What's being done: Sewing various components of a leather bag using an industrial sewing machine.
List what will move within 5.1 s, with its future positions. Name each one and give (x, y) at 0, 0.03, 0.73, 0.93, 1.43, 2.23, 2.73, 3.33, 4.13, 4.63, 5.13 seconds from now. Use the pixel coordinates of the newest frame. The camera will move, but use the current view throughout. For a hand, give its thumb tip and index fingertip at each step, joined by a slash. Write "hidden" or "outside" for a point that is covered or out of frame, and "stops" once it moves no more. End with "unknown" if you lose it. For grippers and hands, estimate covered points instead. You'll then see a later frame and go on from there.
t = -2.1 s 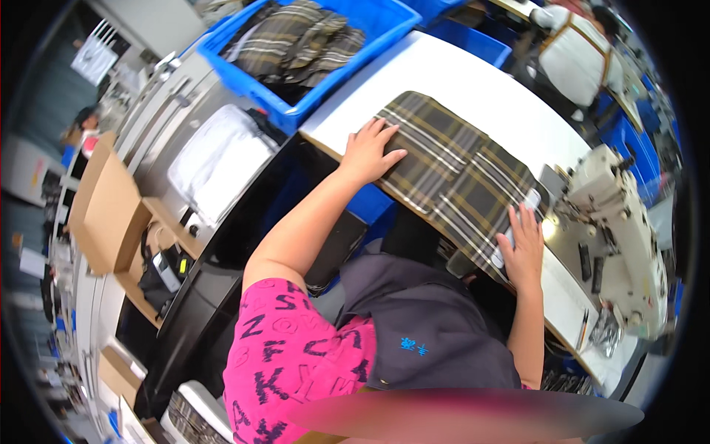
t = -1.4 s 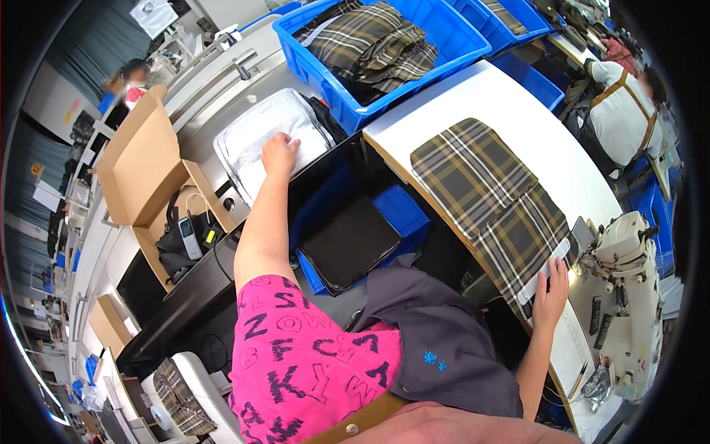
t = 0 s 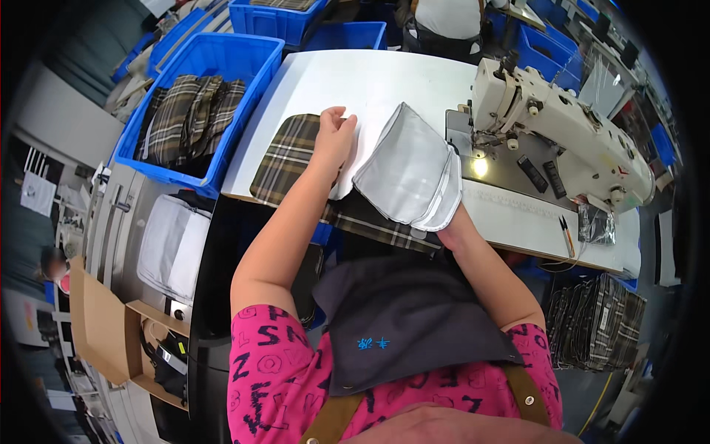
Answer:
dark brown zippered bag panel with white backing: (405, 172) (409, 172) (419, 159) (385, 101) (379, 160) (399, 158) (415, 155) (413, 163) (413, 163) (416, 159) (415, 157)
left hand: (352, 116)/(343, 106) (366, 126)/(354, 107) (406, 132)/(414, 106) (298, 60)/(318, 48) (268, 150)/(245, 144) (445, 140)/(443, 138) (446, 148)/(445, 146) (450, 150)/(444, 149) (449, 152)/(444, 149) (452, 166)/(464, 157) (457, 161)/(466, 151)
right hand: (434, 171)/(421, 162) (436, 171)/(422, 161) (452, 164)/(435, 166) (431, 166)/(433, 156) (446, 184)/(442, 167) (462, 199)/(457, 189) (448, 219)/(449, 200) (448, 228)/(451, 206) (448, 232)/(453, 207) (457, 228)/(461, 202) (466, 224)/(468, 199)

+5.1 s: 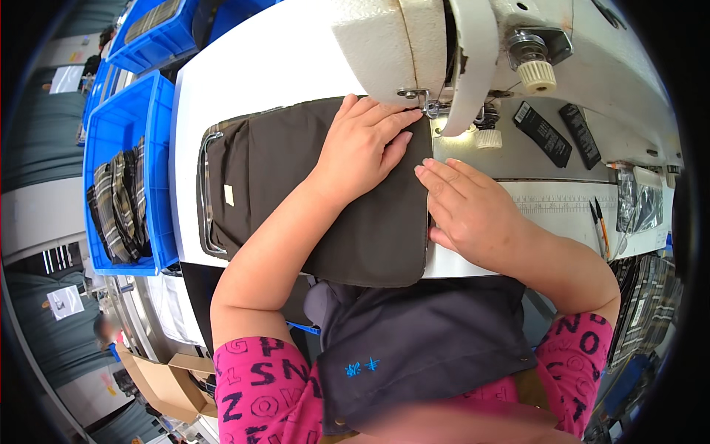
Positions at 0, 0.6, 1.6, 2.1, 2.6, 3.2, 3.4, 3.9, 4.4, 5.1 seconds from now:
dark brown zippered bag panel with white backing: (314, 186) (309, 171) (316, 175) (319, 176) (319, 176) (312, 164) (312, 152) (309, 125) (301, 102) (299, 127)
left hand: (404, 135)/(413, 115) (398, 112)/(402, 101) (392, 236)/(412, 222) (395, 244)/(409, 238) (395, 248)/(410, 239) (409, 231)/(428, 197) (410, 215)/(426, 180) (410, 174)/(424, 136) (407, 134)/(406, 106) (394, 153)/(421, 133)
right hand: (440, 231)/(435, 197) (443, 214)/(439, 178) (425, 256)/(424, 244) (421, 264)/(414, 252) (428, 264)/(421, 246) (441, 262)/(429, 238) (443, 248)/(429, 223) (449, 205)/(432, 181) (453, 160)/(430, 138) (454, 160)/(436, 130)

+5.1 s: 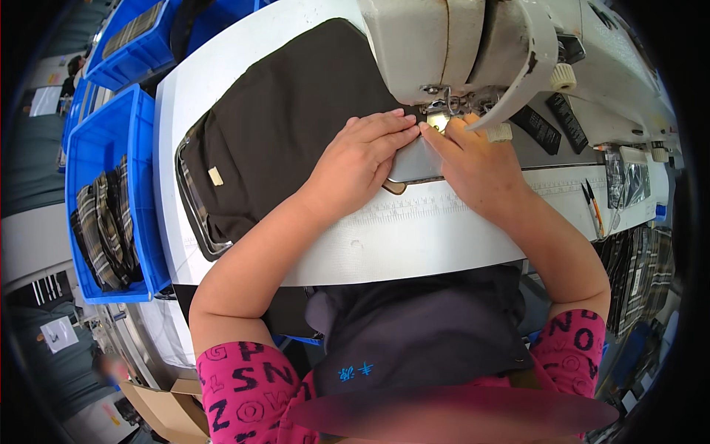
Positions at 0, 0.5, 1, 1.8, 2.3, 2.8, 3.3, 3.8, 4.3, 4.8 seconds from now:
dark brown zippered bag panel with white backing: (291, 133) (304, 174) (331, 206) (334, 206) (333, 205) (336, 201) (342, 201) (344, 206) (342, 205) (348, 213)
left hand: (389, 153)/(416, 132) (423, 164)/(415, 118) (403, 159)/(421, 132) (400, 159)/(413, 145) (396, 166)/(415, 158) (405, 169)/(424, 156) (407, 149)/(423, 138) (389, 301)/(409, 283) (278, 280)/(279, 277) (291, 263)/(282, 245)
right hand: (448, 156)/(430, 127) (444, 154)/(430, 128) (449, 156)/(436, 134) (456, 154)/(434, 142) (446, 185)/(425, 175) (453, 188)/(433, 178) (455, 181)/(434, 168) (442, 290)/(431, 275) (407, 281)/(414, 284) (397, 282)/(424, 293)

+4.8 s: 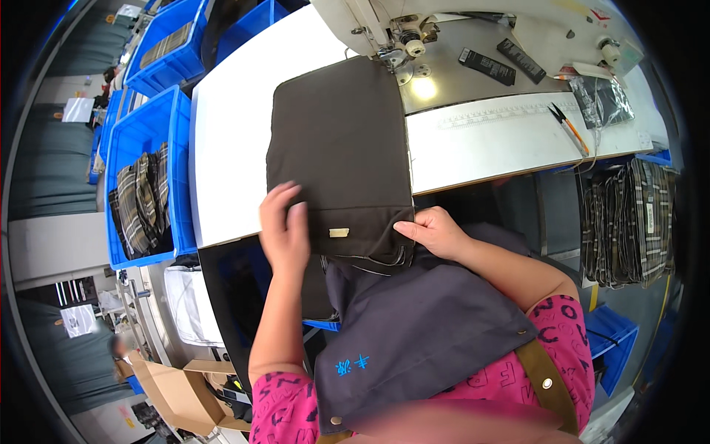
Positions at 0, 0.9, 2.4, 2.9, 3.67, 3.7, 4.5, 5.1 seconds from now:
dark brown zippered bag panel with white backing: (342, 162) (341, 157) (340, 141) (339, 140) (333, 121) (332, 119) (332, 111) (330, 111)
left hand: (297, 208)/(288, 192) (392, 142)/(396, 112) (375, 122)/(384, 98) (377, 128)/(389, 103) (377, 106)/(387, 86) (376, 105)/(386, 85) (378, 115)/(390, 98) (378, 123)/(391, 99)
right hand: (392, 225)/(422, 240) (412, 237)/(432, 242) (418, 145)/(413, 126) (421, 156)/(406, 119) (415, 140)/(414, 126) (415, 139)/(414, 125) (414, 142)/(408, 122) (424, 153)/(413, 135)

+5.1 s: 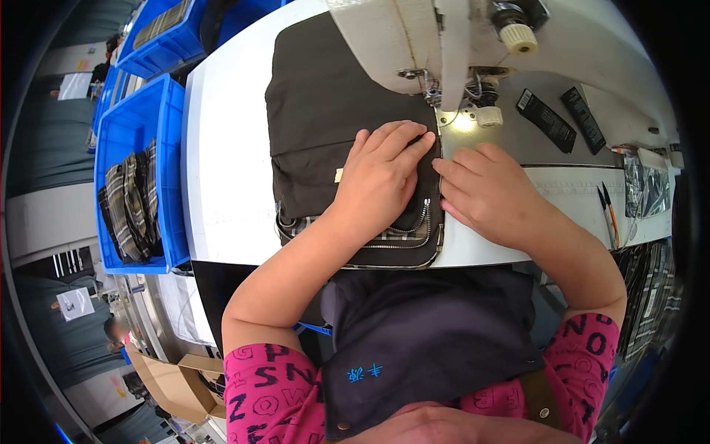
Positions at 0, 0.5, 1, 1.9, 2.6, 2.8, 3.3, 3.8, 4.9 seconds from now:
dark brown zippered bag panel with white backing: (351, 139) (348, 117) (344, 108) (350, 107) (346, 99) (343, 89) (342, 85) (338, 77) (336, 75)
left hand: (407, 162)/(428, 137) (408, 136)/(421, 115) (404, 120)/(419, 104) (406, 197)/(425, 152) (412, 177)/(432, 134) (411, 160)/(429, 119) (406, 153)/(429, 120) (408, 143)/(429, 110) (409, 145)/(423, 129)
right hand: (454, 208)/(447, 187) (452, 187)/(446, 162) (450, 176)/(444, 149) (445, 203)/(440, 187) (445, 203)/(440, 181) (442, 195)/(434, 165) (441, 194)/(432, 163) (439, 184)/(433, 154) (452, 164)/(441, 148)

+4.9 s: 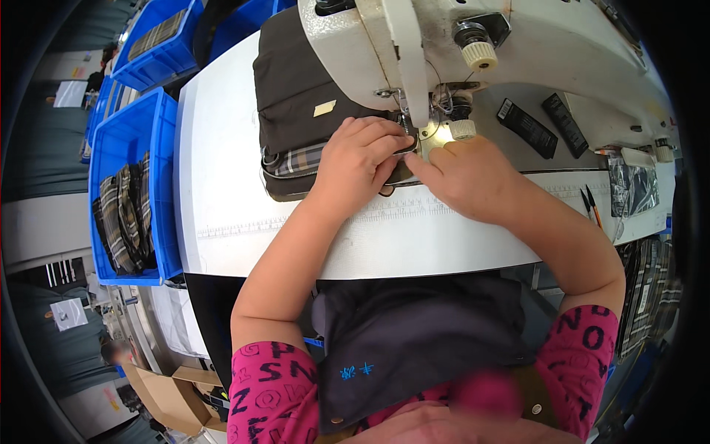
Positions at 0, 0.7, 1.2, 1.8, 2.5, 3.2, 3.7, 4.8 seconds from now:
dark brown zippered bag panel with white backing: (323, 91) (321, 94) (317, 89) (318, 88) (313, 88) (301, 101) (298, 163) (309, 194)
left hand: (394, 158)/(407, 141) (397, 162)/(411, 143) (392, 155)/(406, 122) (388, 164)/(401, 149) (380, 169)/(399, 152) (381, 161)/(407, 136) (404, 163)/(410, 123) (400, 166)/(416, 151)
right hand: (436, 175)/(425, 159) (435, 185)/(426, 174) (432, 162)/(418, 149) (431, 181)/(412, 166) (438, 174)/(420, 152) (442, 156)/(425, 135) (446, 152)/(427, 130) (443, 185)/(428, 173)

